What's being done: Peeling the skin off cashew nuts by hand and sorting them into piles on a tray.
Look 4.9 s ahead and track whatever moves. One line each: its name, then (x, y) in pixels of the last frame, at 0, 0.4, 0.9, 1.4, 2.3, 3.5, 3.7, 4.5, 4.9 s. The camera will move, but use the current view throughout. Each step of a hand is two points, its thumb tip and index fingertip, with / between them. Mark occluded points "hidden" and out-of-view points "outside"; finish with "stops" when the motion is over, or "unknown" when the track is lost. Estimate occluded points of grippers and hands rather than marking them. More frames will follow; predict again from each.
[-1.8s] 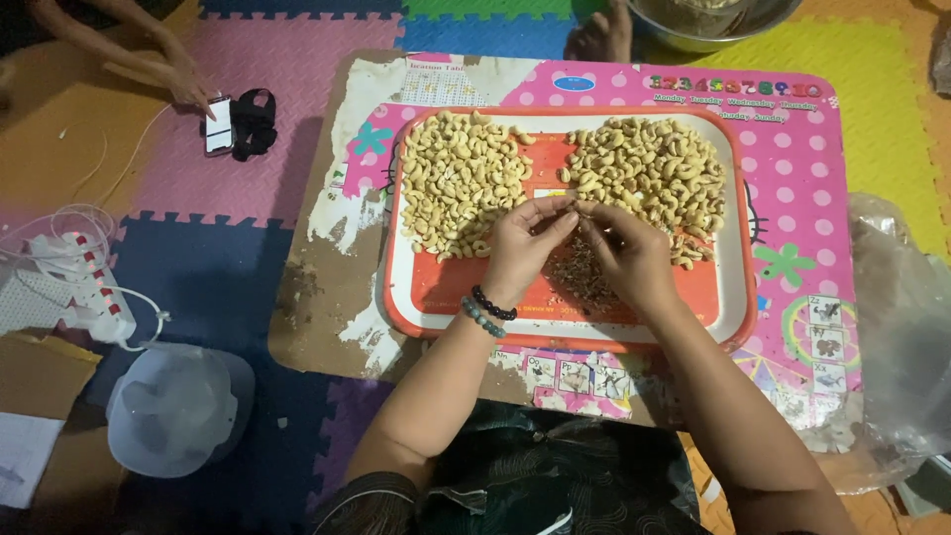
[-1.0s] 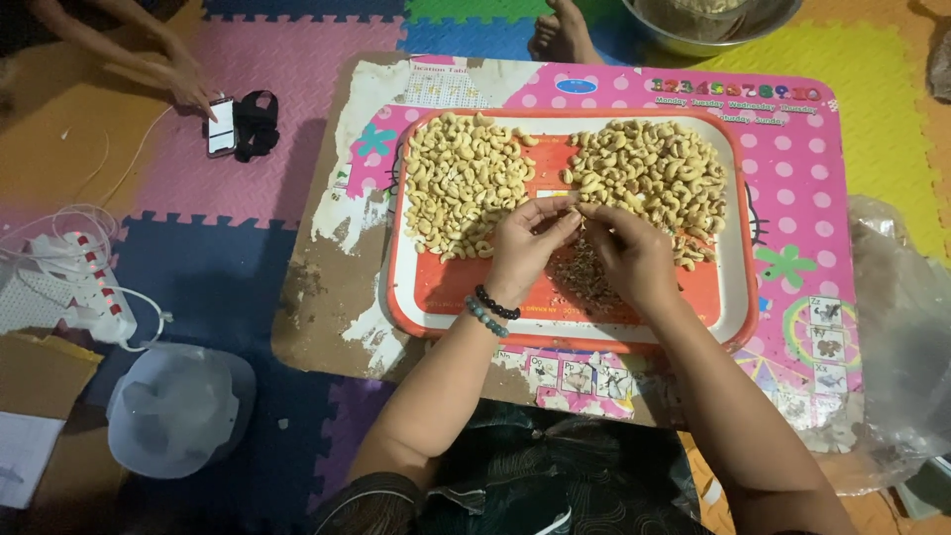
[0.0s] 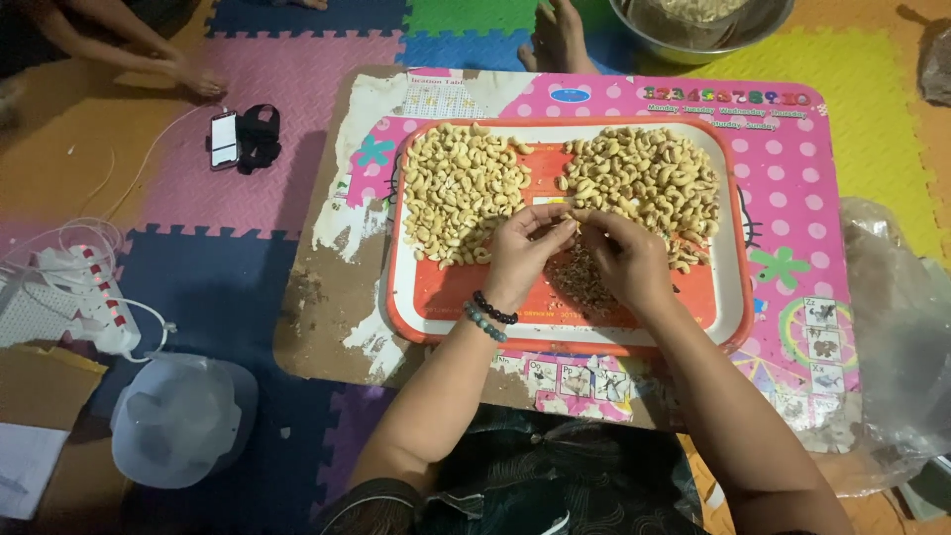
left hand: (577, 222)/(566, 209) (573, 223)/(565, 208) (563, 218)/(556, 201) (570, 225)/(556, 202) (565, 237)/(546, 195) (568, 240)/(540, 189) (565, 228)/(532, 185) stops

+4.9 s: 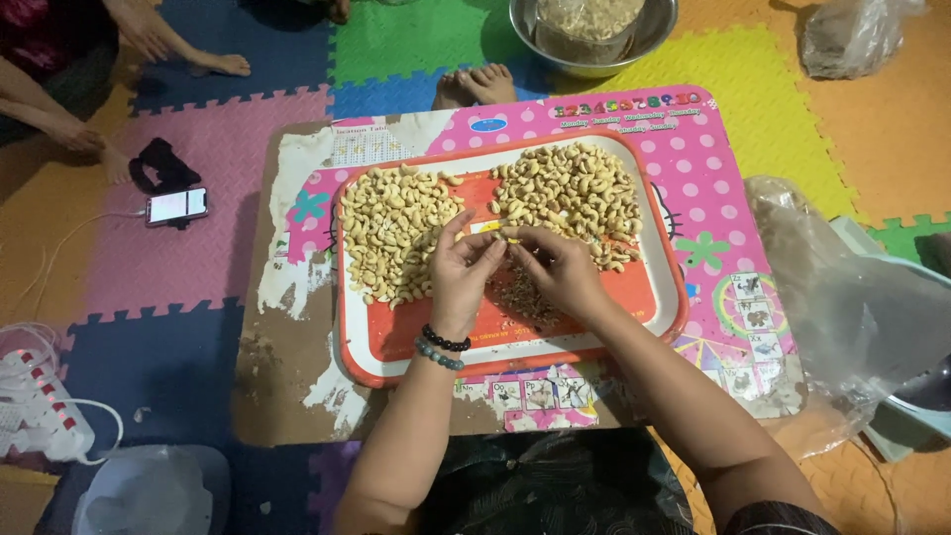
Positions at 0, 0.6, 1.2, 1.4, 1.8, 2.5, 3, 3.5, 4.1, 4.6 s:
thin dark-handled peeling knife: hidden hidden hidden hidden (525, 231) (644, 251) hidden hidden (514, 236) hidden
cashew nut: hidden hidden hidden hidden hidden hidden (527, 230) (505, 234) stops
left hand: (503, 242)/(470, 210) (504, 243)/(473, 211) (351, 174)/(355, 175) (484, 213)/(480, 199) (492, 229)/(491, 214) (531, 259)/(534, 249) (518, 250)/(520, 231) (500, 240)/(501, 218) (508, 245)/(500, 220) (511, 242)/(503, 223)
right hand: (514, 248)/(507, 231) (516, 253)/(511, 237) (532, 226)/(531, 214) (534, 231)/(532, 216) (525, 238)/(522, 217) (559, 226)/(553, 184) (526, 239)/(534, 185) (534, 231)/(524, 206) (525, 245)/(514, 230) (531, 240)/(523, 232)

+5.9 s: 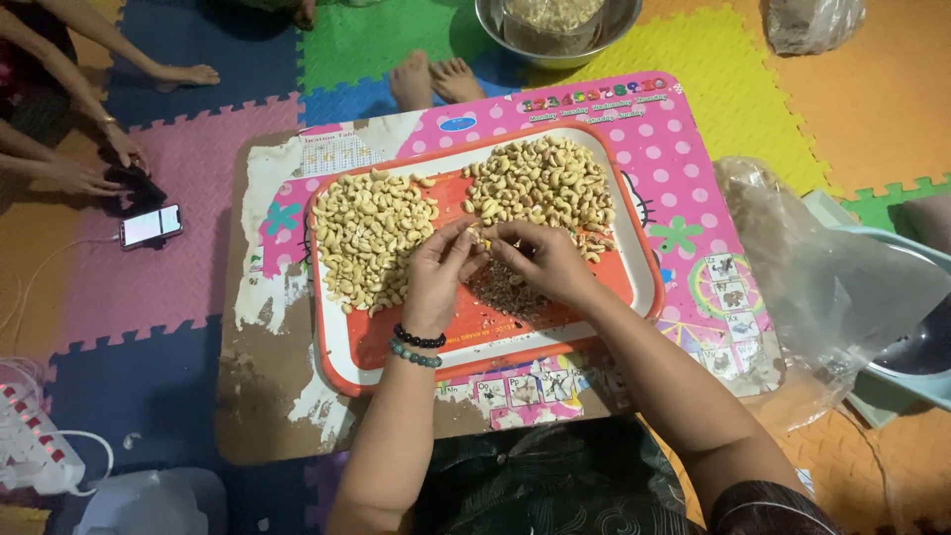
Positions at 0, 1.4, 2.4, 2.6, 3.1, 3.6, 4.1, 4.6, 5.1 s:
thin dark-handled peeling knife: hidden hidden hidden hidden (533, 238) (567, 245) (599, 252) (631, 259) hidden
left hand: (467, 230)/(471, 219) (485, 245)/(480, 232) (477, 240)/(478, 226) (467, 235)/(468, 222) (477, 243)/(480, 231) (470, 237)/(468, 223) (519, 275)/(514, 243) (438, 240)/(435, 211) (446, 247)/(458, 223)
right hand: (495, 245)/(489, 234) (502, 237)/(489, 236) (498, 243)/(488, 232) (509, 225)/(503, 207) (504, 264)/(496, 218) (522, 224)/(532, 171) (544, 242)/(523, 205) (538, 234)/(535, 189) (529, 224)/(537, 188)

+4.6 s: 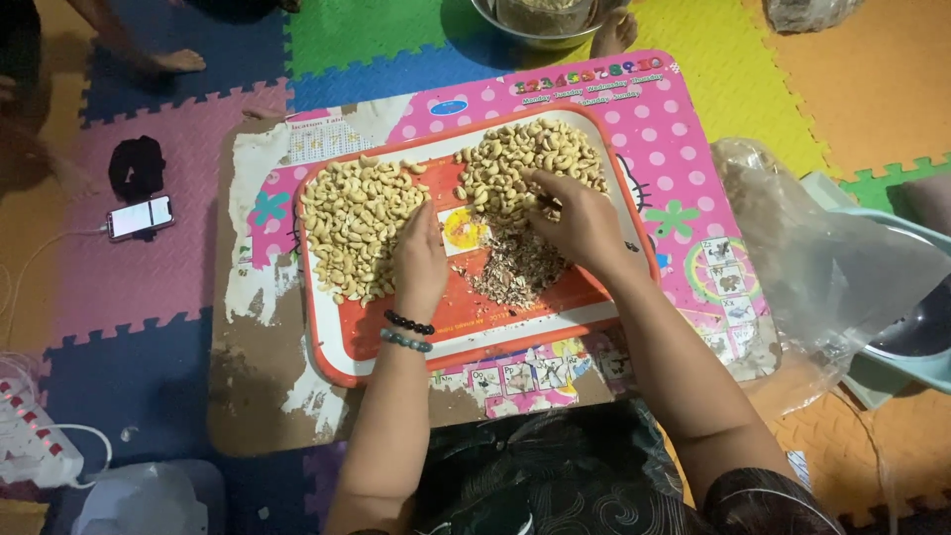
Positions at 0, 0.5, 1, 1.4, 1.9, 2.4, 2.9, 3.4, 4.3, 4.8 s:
thin dark-handled peeling knife: (629, 245) hidden hidden hidden hidden hidden hidden (615, 232) (496, 224) (547, 229)
left hand: (432, 228)/(429, 198) (441, 235)/(452, 211) (411, 220)/(409, 214) (404, 241)/(399, 231) (472, 232)/(474, 212) (471, 231)/(473, 221) (468, 229)/(477, 227) (449, 220)/(435, 195) (469, 226)/(468, 215) (473, 227)/(472, 218)
right hand: (534, 220)/(531, 175) (525, 211)/(532, 174) (528, 210)/(534, 172) (508, 225)/(517, 189) (506, 204)/(506, 175) (494, 230)/(487, 219) (514, 207)/(505, 189) (524, 220)/(510, 194) (486, 228)/(485, 209) (496, 224)/(485, 215)

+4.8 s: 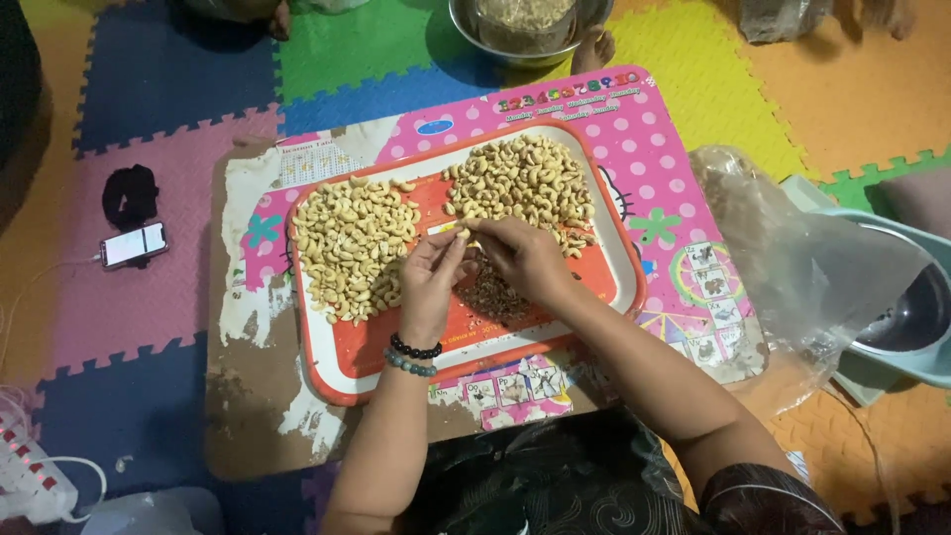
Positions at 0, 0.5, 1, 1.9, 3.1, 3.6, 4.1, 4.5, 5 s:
thin dark-handled peeling knife: (533, 240) (579, 242) (622, 245) hidden hidden hidden hidden (599, 244) (592, 235)
left hand: (460, 241)/(460, 231) (465, 243)/(459, 230) (398, 228)/(365, 205) (461, 248)/(456, 224) (463, 246)/(459, 231) (468, 248)/(464, 230) (438, 237)/(430, 226) (447, 240)/(439, 223) (473, 249)/(473, 229)
right hand: (482, 237)/(472, 229) (489, 230)/(486, 215) (530, 216)/(531, 182) (500, 219)/(494, 190) (481, 246)/(475, 235) (481, 250)/(471, 237) (504, 219)/(505, 198) (508, 233)/(505, 202) (509, 223)/(492, 203)

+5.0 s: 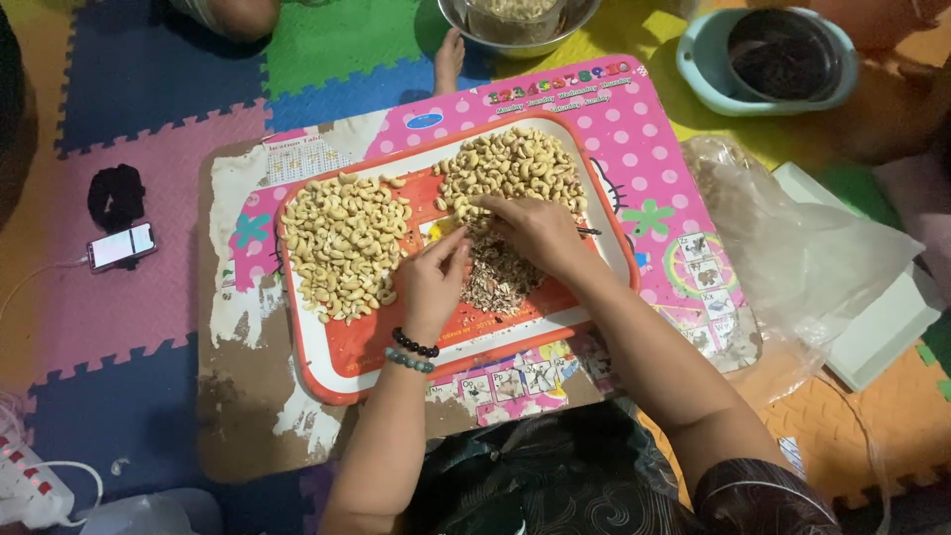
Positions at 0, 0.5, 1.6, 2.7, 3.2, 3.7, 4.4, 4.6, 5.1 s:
thin dark-handled peeling knife: (584, 230) hidden (465, 234) (469, 231) (469, 229) (469, 228) (468, 231) stops
cashew nut: (475, 214) (463, 235) (450, 228) stops
left hand: (464, 247)/(464, 227) (461, 244)/(461, 236) (444, 236)/(442, 227) (446, 236)/(438, 226) (453, 241)/(445, 236) (453, 240)/(442, 232) (451, 237)/(444, 228) (452, 238)/(445, 229) (445, 235)/(446, 237)
right hand: (501, 220)/(483, 200) (472, 244)/(460, 199) (461, 241)/(451, 215) (468, 236)/(461, 213) (467, 238)/(460, 226) (471, 235)/(464, 216) (463, 241)/(455, 220) (470, 237)/(462, 227) (466, 240)/(461, 225)

